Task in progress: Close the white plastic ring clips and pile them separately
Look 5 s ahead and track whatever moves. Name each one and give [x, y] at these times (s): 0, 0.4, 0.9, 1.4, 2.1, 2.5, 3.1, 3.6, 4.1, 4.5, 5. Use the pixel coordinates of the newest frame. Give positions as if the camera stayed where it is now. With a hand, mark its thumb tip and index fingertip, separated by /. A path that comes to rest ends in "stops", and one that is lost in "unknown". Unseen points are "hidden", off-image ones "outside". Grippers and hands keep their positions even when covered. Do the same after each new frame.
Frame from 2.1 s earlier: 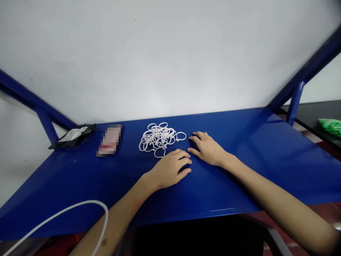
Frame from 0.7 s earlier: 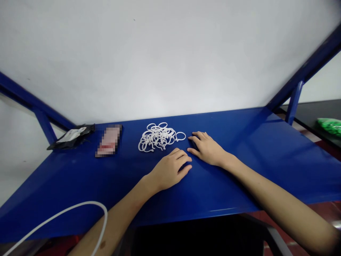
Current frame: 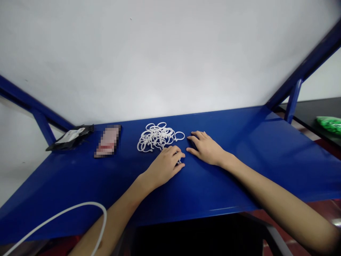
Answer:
white plastic ring clip: [178, 161] [179, 153] [179, 155] [182, 154] [186, 152] [201, 140] stops
left hand: [183, 164]/[186, 158] [182, 154]/[182, 154] [180, 149]/[180, 147] [180, 150]/[180, 153] [174, 145]/[175, 140] [165, 139]/[166, 135] [180, 152]/[180, 149] [178, 149]/[177, 147] [175, 146]/[174, 143] [178, 148]/[177, 145] [180, 148]/[181, 143]
right hand: [188, 149]/[187, 138] [186, 149]/[184, 139] [181, 152]/[182, 153] [183, 151]/[185, 154] [185, 148]/[185, 149] [200, 135]/[201, 136] [180, 152]/[177, 148] [184, 147]/[178, 146] [184, 145]/[182, 144] [184, 147]/[182, 146] [183, 149]/[184, 149]

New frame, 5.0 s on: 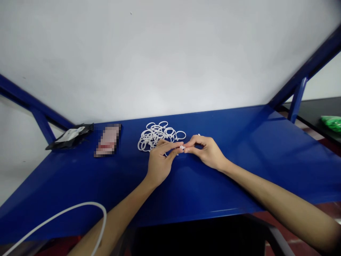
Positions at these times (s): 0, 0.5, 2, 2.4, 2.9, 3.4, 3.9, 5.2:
white plastic ring clip: [183, 149] [183, 157] [189, 144] [198, 140] [204, 140] [204, 140] hidden hidden
white plastic ring clip: hidden hidden [181, 149] [183, 151] [181, 149] [183, 152] [191, 146] hidden
white plastic ring clip: [181, 135] [181, 135] [181, 135] [181, 135] [181, 135] [181, 135] [181, 135] [183, 149]
left hand: [181, 148]/[183, 142] [185, 154]/[184, 158] [180, 151]/[182, 150] [181, 151]/[182, 149] [177, 147]/[179, 146] [178, 150]/[181, 152] [181, 148]/[183, 144] [180, 148]/[182, 147]
right hand: [184, 149]/[185, 149] [188, 157]/[185, 162] [191, 145]/[191, 142] [199, 141]/[202, 142] [185, 148]/[182, 146] [185, 150]/[186, 154] [190, 141]/[188, 141] [189, 148]/[186, 148]

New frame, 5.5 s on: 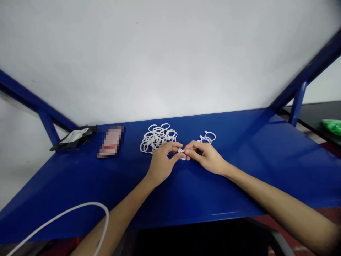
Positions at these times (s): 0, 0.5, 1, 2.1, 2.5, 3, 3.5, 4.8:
white plastic ring clip: hidden hidden hidden [186, 152] [184, 150] [190, 159] [188, 153] [199, 139]
left hand: [183, 151]/[182, 147] [180, 151]/[183, 153] [183, 153]/[183, 151] [183, 153]/[183, 151] [180, 149]/[181, 149] [184, 152]/[183, 162] [183, 150]/[184, 155] [173, 154]/[176, 154]
right hand: [185, 151]/[185, 153] [186, 152]/[187, 155] [188, 151]/[186, 153] [187, 154]/[182, 153] [187, 150]/[185, 147] [188, 153]/[188, 159] [187, 147]/[189, 149] [198, 136]/[202, 136]

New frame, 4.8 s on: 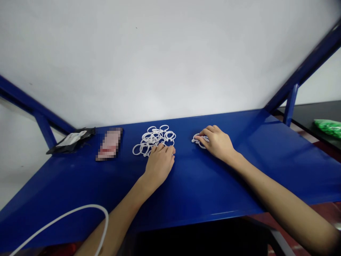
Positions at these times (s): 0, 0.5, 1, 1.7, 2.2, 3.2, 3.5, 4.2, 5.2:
white plastic ring clip: hidden [185, 152] [182, 152] [183, 157] [184, 153] [198, 139] hidden hidden hidden
white plastic ring clip: hidden hidden hidden hidden hidden hidden [177, 145] [180, 151] [180, 155]
left hand: [172, 155]/[175, 155] [179, 151]/[181, 152] [180, 147]/[180, 149] [178, 154]/[183, 156] [179, 150]/[183, 152] [168, 147]/[168, 146] [176, 149]/[177, 152] [178, 150]/[179, 146] [180, 151]/[183, 147]
right hand: [197, 137]/[200, 137] [185, 152]/[183, 153] [187, 160]/[182, 154] [186, 158]/[186, 161] [187, 151]/[186, 153] [197, 138]/[198, 136] [187, 150]/[183, 140] [185, 148]/[183, 147] [186, 156]/[181, 157]

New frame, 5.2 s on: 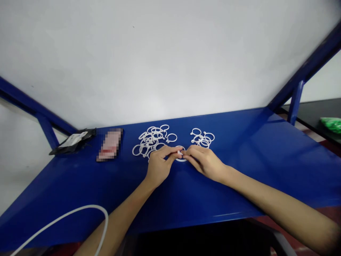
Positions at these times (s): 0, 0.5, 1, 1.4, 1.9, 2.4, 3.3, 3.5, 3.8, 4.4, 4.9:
white plastic ring clip: [181, 156] [199, 139] hidden hidden hidden hidden hidden hidden hidden hidden hidden
white plastic ring clip: hidden [180, 151] [184, 151] [185, 156] [187, 153] [195, 144] [190, 146] [190, 146] [190, 146] hidden hidden
white plastic ring clip: [172, 138] [172, 138] [172, 138] [172, 138] [172, 138] [178, 149] [184, 157] [184, 156] [201, 157] hidden hidden
left hand: [180, 151]/[183, 148] [179, 158]/[180, 158] [182, 152]/[181, 150] [180, 154]/[184, 156] [183, 153]/[184, 150] [178, 152]/[182, 150] [179, 153]/[183, 158] [181, 153]/[183, 156] [172, 137]/[171, 133] [181, 149]/[182, 151] [181, 150]/[184, 146]
right hand: [186, 157]/[182, 158] [199, 136]/[195, 131] [186, 150]/[186, 151] [186, 154]/[187, 158] [188, 151]/[185, 151] [193, 143]/[189, 136] [188, 155]/[186, 159] [187, 154]/[185, 156] [197, 138]/[195, 137] [188, 151]/[181, 144] [187, 151]/[187, 153]

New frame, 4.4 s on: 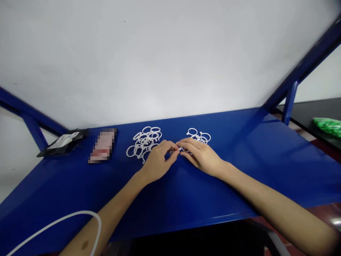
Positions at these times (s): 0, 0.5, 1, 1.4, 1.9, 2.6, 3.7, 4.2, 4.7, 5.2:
white plastic ring clip: [181, 149] [178, 154] [180, 164] [190, 145] hidden hidden hidden hidden hidden hidden
white plastic ring clip: hidden hidden hidden hidden [177, 154] [179, 162] [188, 146] hidden hidden hidden
white plastic ring clip: hidden hidden hidden hidden hidden hidden [171, 149] [176, 157] [176, 165] [190, 145]
left hand: [176, 150]/[177, 152] [175, 152]/[178, 147] [178, 158]/[179, 160] [167, 149]/[164, 145] [174, 154]/[174, 158] [176, 156]/[175, 155] [169, 152]/[171, 148] [174, 155]/[174, 149] [174, 160]/[173, 158] [159, 143]/[158, 137]
right hand: [183, 153]/[175, 145] [181, 152]/[181, 154] [183, 158]/[181, 164] [190, 141]/[189, 141] [182, 158]/[173, 149] [180, 157]/[178, 160] [186, 148]/[181, 141] [181, 153]/[177, 152] [180, 161]/[178, 166] [190, 142]/[190, 142]

